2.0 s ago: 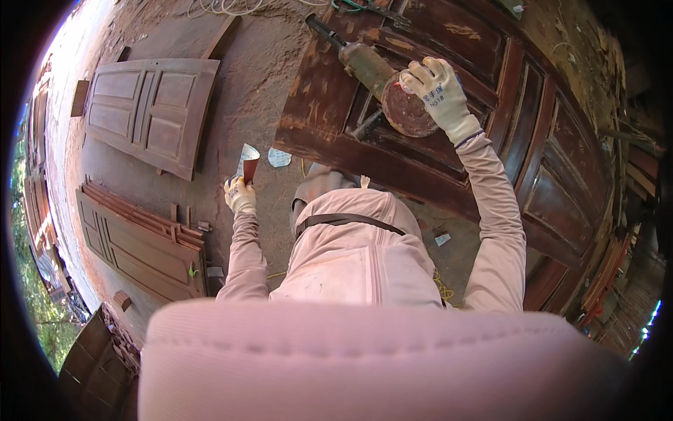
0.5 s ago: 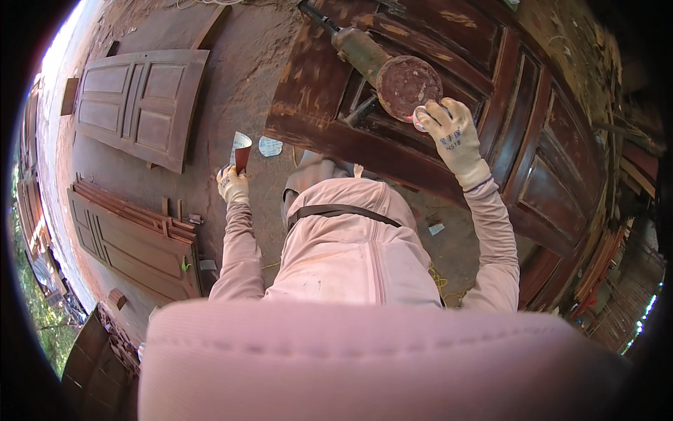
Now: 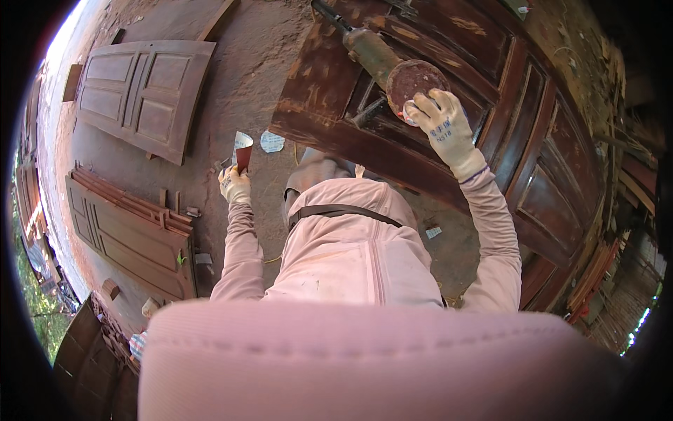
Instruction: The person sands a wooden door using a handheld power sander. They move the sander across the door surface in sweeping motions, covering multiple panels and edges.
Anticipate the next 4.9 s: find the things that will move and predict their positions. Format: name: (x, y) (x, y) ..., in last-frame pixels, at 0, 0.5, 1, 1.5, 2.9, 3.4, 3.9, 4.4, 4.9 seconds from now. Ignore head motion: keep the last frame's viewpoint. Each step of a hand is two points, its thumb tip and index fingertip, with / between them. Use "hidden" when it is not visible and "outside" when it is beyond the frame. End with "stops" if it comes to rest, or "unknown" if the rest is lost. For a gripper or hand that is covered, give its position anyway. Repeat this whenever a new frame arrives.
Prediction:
red-brown sandpaper sheet: (243, 154) (237, 157) (239, 150) (235, 150) (234, 135) (227, 142) (232, 117) (242, 106) (253, 95)
white glue bottle with red tip: (411, 113) (408, 74) (406, 89) (424, 77) (421, 84) (446, 116) (446, 125) (420, 101) (447, 88)
left hand: (244, 170)/(236, 167) (240, 173)/(232, 170) (241, 165)/(235, 164) (239, 163)/(232, 162) (237, 150)/(231, 149) (231, 154)/(226, 154) (233, 128)/(230, 126) (240, 116)/(237, 113) (248, 109)/(245, 103)
right hand: (420, 119)/(410, 108) (416, 75)/(405, 63) (415, 93)/(404, 83) (430, 81)/(423, 67) (428, 88)/(421, 76) (451, 125)/(446, 106) (451, 135)/(450, 117) (425, 111)/(421, 91) (447, 98)/(452, 77)

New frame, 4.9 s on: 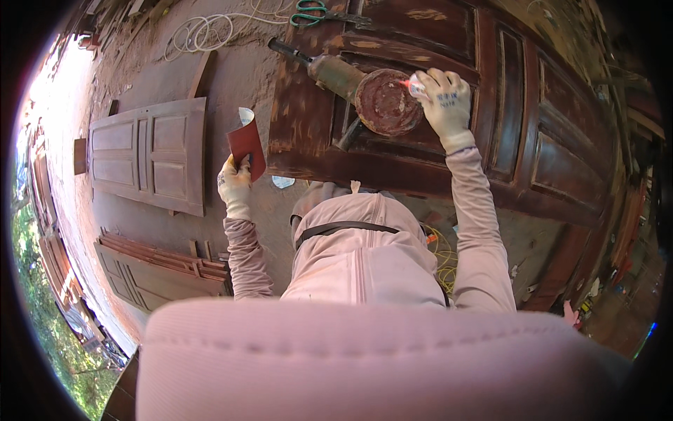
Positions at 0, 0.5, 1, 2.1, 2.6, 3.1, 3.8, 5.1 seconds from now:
red-brown sandpaper sheet: (246, 144) (254, 135) (253, 136) (245, 143) (243, 143) (272, 153) (418, 143) (393, 108)
white glue bottle with red tip: (419, 87) (398, 77) (396, 73) (400, 70) (373, 92) (420, 111) (459, 120) (451, 108)
left hand: (244, 158)/(241, 153) (252, 148)/(248, 143) (252, 148)/(248, 144) (246, 156)/(243, 153) (244, 156)/(238, 153) (266, 168)/(262, 156) (402, 149)/(404, 131) (383, 97)/(388, 83)
right hand: (422, 97)/(419, 75) (404, 83)/(395, 67) (404, 75)/(394, 61) (405, 71)/(396, 61) (379, 92)/(369, 84) (416, 121)/(424, 93) (450, 119)/(469, 114) (457, 114)/(458, 108)

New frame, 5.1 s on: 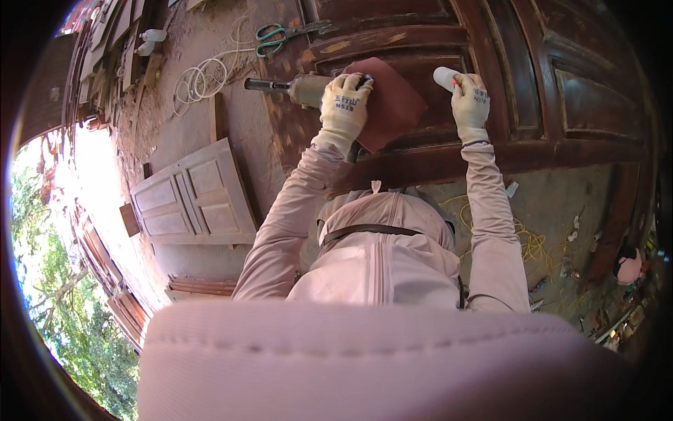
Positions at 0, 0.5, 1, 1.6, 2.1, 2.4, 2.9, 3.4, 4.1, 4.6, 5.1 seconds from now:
red-brown sandpaper sheet: (385, 103) (385, 90) (378, 93) (370, 99) (368, 102) (370, 99) (367, 95) (361, 97) (353, 97) stops
left hand: (370, 96)/(370, 80) (406, 126)/(372, 78) (400, 136)/(369, 69) (379, 137)/(370, 68) (373, 134)/(371, 68) (369, 135)/(372, 70) (364, 132)/(371, 68) (364, 134)/(371, 68) (356, 131)/(366, 69) (351, 133)/(357, 72) (347, 133)/(355, 71)
right hand: (456, 83)/(455, 76) (409, 89)/(412, 57) (379, 90)/(373, 65) (372, 95)/(374, 68) (366, 96)/(371, 65) (367, 109)/(374, 68) (361, 105)/(371, 65) (357, 107)/(366, 67) (352, 110)/(361, 72) (348, 114)/(355, 77) (347, 113)/(356, 79)

